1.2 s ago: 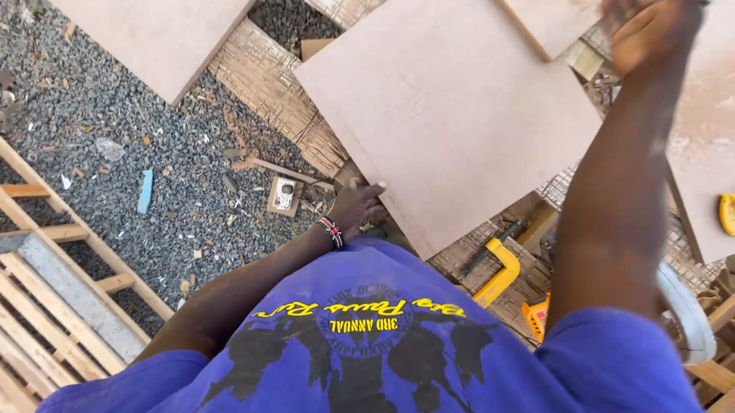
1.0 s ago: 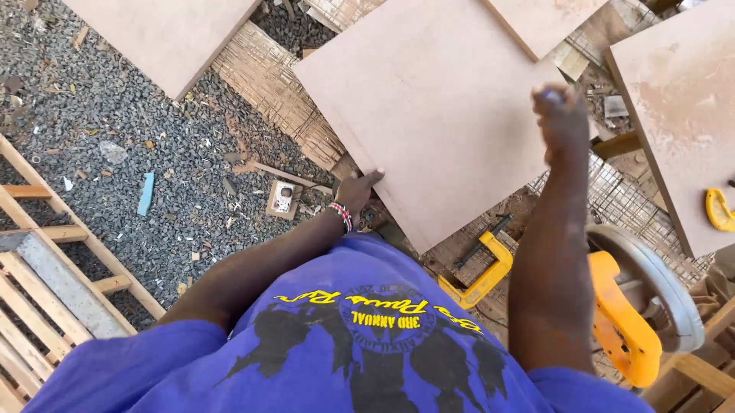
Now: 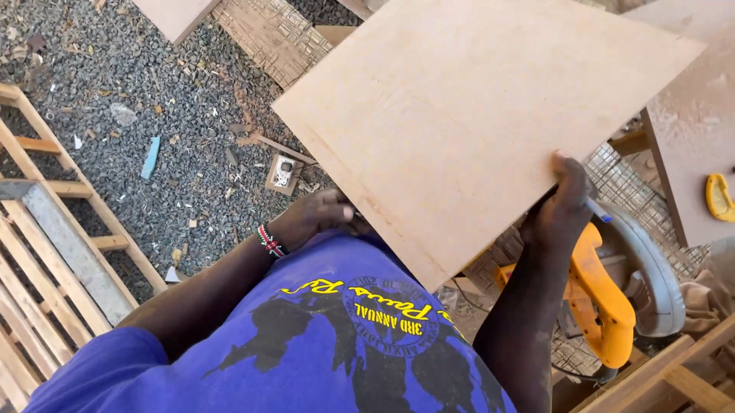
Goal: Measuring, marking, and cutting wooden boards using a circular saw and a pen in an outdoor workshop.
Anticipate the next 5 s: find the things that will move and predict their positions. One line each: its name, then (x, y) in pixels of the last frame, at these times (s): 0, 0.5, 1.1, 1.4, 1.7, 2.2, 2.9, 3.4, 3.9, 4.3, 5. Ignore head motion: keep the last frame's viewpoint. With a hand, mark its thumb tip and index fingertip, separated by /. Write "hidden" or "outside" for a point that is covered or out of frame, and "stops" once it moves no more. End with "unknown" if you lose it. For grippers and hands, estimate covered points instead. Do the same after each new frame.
square wooden board: (471, 117) (470, 92) outside outside outside outside outside outside outside outside (199, 32)
blue ballpoint pen: (596, 209) (610, 176) (478, 87) outside outside outside outside (448, 89) (488, 10) (443, 68) (328, 46)
left hand: (360, 216)/(368, 209) (373, 212)/(348, 172) outside/(100, 3) outside outside outside outside unknown
right hand: (550, 170)/(559, 174) (573, 113)/(572, 130) outside/(403, 2) outside outside outside outside (422, 71)/(425, 68) outside (432, 35)/(425, 41) (306, 28)/(324, 13)

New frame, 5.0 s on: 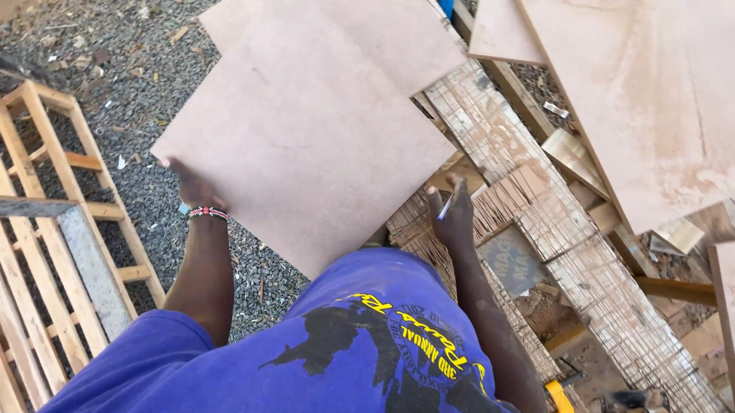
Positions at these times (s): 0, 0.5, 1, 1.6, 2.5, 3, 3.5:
square wooden board: (303, 135) (293, 144) (297, 133) (337, 81) (332, 32) (336, 15) (348, 43)
blue ballpoint pen: (446, 206) (434, 220) (434, 227) (366, 214) (417, 236) (434, 243) (521, 316)
left hand: (178, 160)/(175, 173) (205, 174)/(212, 177) (242, 214)/(224, 194) (262, 48)/(252, 43) (362, 136)/(367, 89) (350, 117)/(354, 70) (352, 118)/(352, 73)
right hand: (430, 190)/(446, 175) (424, 208)/(429, 193) (431, 207)/(433, 194) (348, 196)/(357, 182) (413, 214)/(419, 207) (426, 225)/(426, 214) (526, 298)/(506, 287)

